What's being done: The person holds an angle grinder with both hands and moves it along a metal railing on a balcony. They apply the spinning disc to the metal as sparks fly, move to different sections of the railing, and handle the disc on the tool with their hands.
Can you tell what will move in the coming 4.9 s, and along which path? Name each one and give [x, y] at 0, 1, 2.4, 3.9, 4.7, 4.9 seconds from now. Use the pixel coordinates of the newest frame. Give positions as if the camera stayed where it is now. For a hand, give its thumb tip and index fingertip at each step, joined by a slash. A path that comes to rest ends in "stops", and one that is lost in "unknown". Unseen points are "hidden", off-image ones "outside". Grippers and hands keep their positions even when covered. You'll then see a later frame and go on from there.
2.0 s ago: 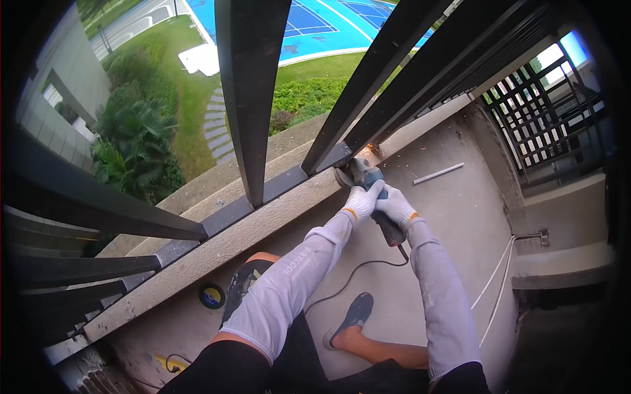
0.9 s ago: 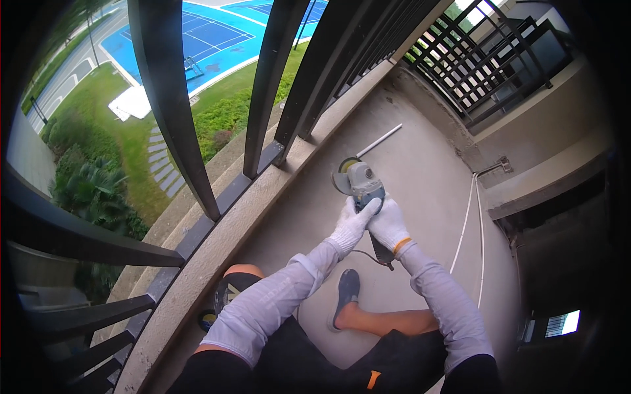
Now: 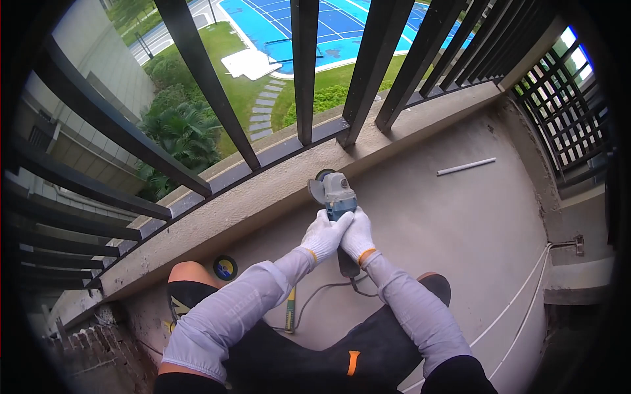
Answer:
blue and grey angle grinder: [341, 210] [294, 173] outside [282, 67] [283, 93] [282, 95]
left hand: [351, 216]/[329, 213] [330, 238]/[306, 234] [259, 42]/[250, 37] [254, 61]/[254, 42] [272, 68]/[281, 76] [276, 81]/[281, 84]
right hand: [332, 217]/[340, 211] [287, 166]/[280, 173] outside [279, 83]/[278, 71] [283, 104]/[282, 94] [288, 105]/[288, 95]

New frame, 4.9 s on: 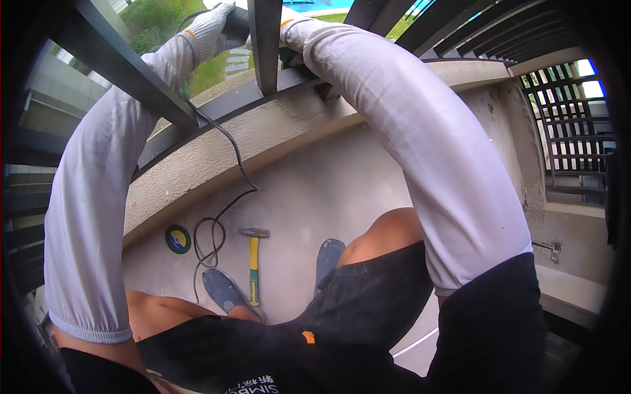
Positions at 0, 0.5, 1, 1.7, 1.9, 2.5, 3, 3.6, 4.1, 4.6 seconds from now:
blue and grey angle grinder: [243, 26] [238, 32] [227, 38] [224, 26] [225, 27] [225, 28] [233, 23] [236, 23] stops
left hand: [236, 8]/[243, 12] [221, 9]/[232, 15] [210, 16]/[221, 24] [220, 13]/[225, 20] [225, 14]/[236, 21] [226, 16]/[239, 22] [231, 11]/[233, 15] [232, 8]/[236, 15] [239, 4]/[241, 14] [245, 1]/[243, 10]
right hand: [249, 38]/[252, 26] [235, 43]/[238, 32] [218, 42]/[226, 37] [230, 40]/[240, 35] [235, 47]/[241, 40] [235, 45]/[242, 40] [231, 39]/[248, 33] [247, 41]/[253, 32] [238, 43]/[254, 34] [244, 43]/[258, 35]

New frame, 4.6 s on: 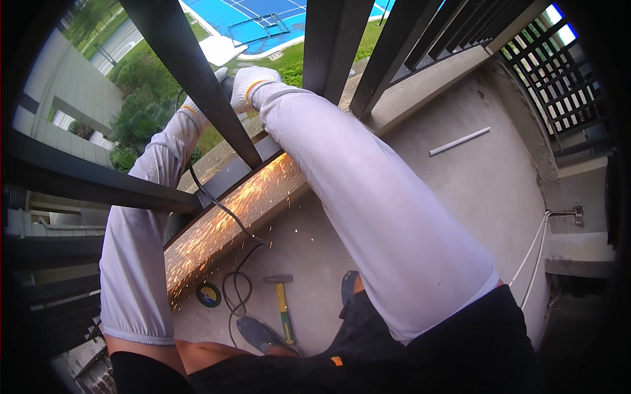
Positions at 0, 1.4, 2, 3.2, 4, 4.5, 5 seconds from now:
blue and grey angle grinder: [229, 88] [239, 81] [225, 70] [232, 84] [190, 70] [155, 18] [163, 18]
left hand: [227, 66]/[228, 74] [241, 60]/[239, 69] [241, 63]/[241, 69] [235, 60]/[241, 65] [190, 104]/[176, 102] [183, 68]/[162, 69] [116, 76]/[155, 69]
right hand: [236, 107]/[247, 95] [250, 92]/[256, 84] [249, 97]/[256, 88] [244, 95]/[246, 88] [189, 77]/[175, 77] [144, 1]/[162, 10] [120, 22]/[139, 29]

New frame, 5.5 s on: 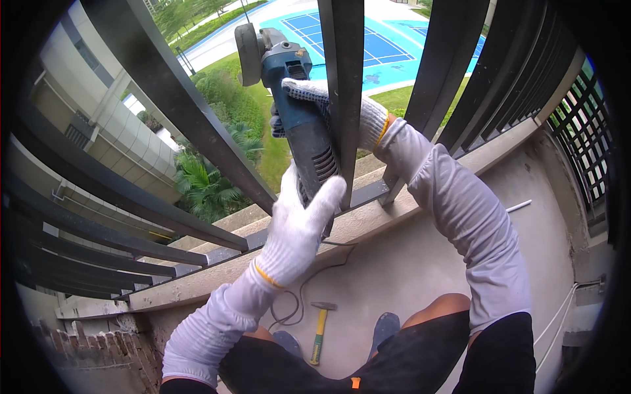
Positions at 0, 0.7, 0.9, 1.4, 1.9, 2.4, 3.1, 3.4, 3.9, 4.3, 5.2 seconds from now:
blue and grey angle grinder: [300, 116] [348, 257] [401, 303] [479, 269] [449, 243] [440, 245] [446, 245] [450, 258] [482, 258] [483, 279] [492, 287]
small worn cutting disc: hidden hidden hidden [469, 227] [426, 236] [424, 235] [426, 235] [431, 235] [455, 220] [467, 234] [473, 262]
left hand: [341, 189]/[312, 166] [364, 332]/[358, 301] [314, 305]/[307, 274] [229, 117]/[241, 139] [183, 107]/[196, 130] [182, 121]/[191, 140] [210, 115]/[220, 126] [218, 122]/[226, 125] [254, 152]/[209, 164] [460, 235]/[462, 232] [474, 247]/[466, 242]
right hand: [290, 84]/[280, 96] [328, 269]/[328, 254] [386, 293]/[389, 294] [470, 270]/[476, 269] [452, 251]/[453, 239] [442, 252]/[445, 241] [445, 253]/[448, 243] [443, 264]/[447, 255] [489, 242]/[472, 247] [495, 238]/[466, 253] [501, 272]/[478, 268]

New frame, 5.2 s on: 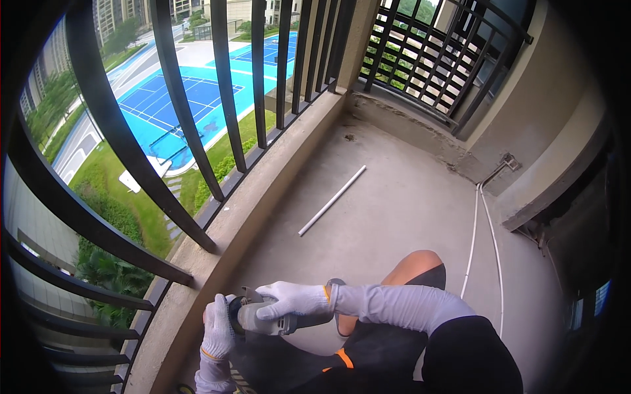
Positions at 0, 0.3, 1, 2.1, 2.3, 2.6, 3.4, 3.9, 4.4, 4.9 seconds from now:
blue and grey angle grinder: [281, 319] [286, 313] [299, 265] [254, 296] [269, 282] [301, 297] [257, 273] [260, 263] [264, 248] [271, 236]
small worn cutting disc: [236, 313] [231, 305] [291, 235] [232, 288] [237, 280] [254, 281] hidden hidden hidden hidden
left hand: [225, 303]/[234, 294] [219, 298]/[246, 293] [280, 236]/[290, 239] [211, 302]/[225, 289] [221, 285]/[233, 275] [250, 282]/[255, 274] [250, 279]/[249, 260] [242, 255]/[252, 248] [255, 246]/[263, 246] [257, 227]/[268, 233]
right hand: [257, 314]/[256, 310] [259, 307]/[255, 306] [281, 230]/[273, 241] [221, 282]/[223, 295] [237, 267]/[246, 284] [263, 276]/[273, 291] [268, 288]/[275, 304] [267, 276]/[269, 288] [270, 260]/[272, 277] [274, 246]/[274, 266]

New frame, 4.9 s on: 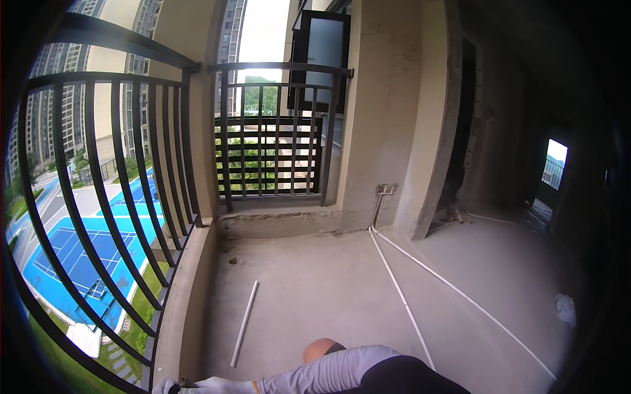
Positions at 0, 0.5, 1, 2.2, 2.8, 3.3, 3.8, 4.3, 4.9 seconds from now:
blue and grey angle grinder: [187, 387] [188, 386] [204, 388] [282, 388] outside outside outside outside outside
left hand: [173, 384]/[183, 385] [170, 377]/[182, 377] [162, 370]/[181, 374] unknown
right hand: [194, 393]/outside [191, 387]/outside [192, 370]/[192, 387] [259, 347]/[231, 367] [209, 376]/[193, 390] outside outside outside outside

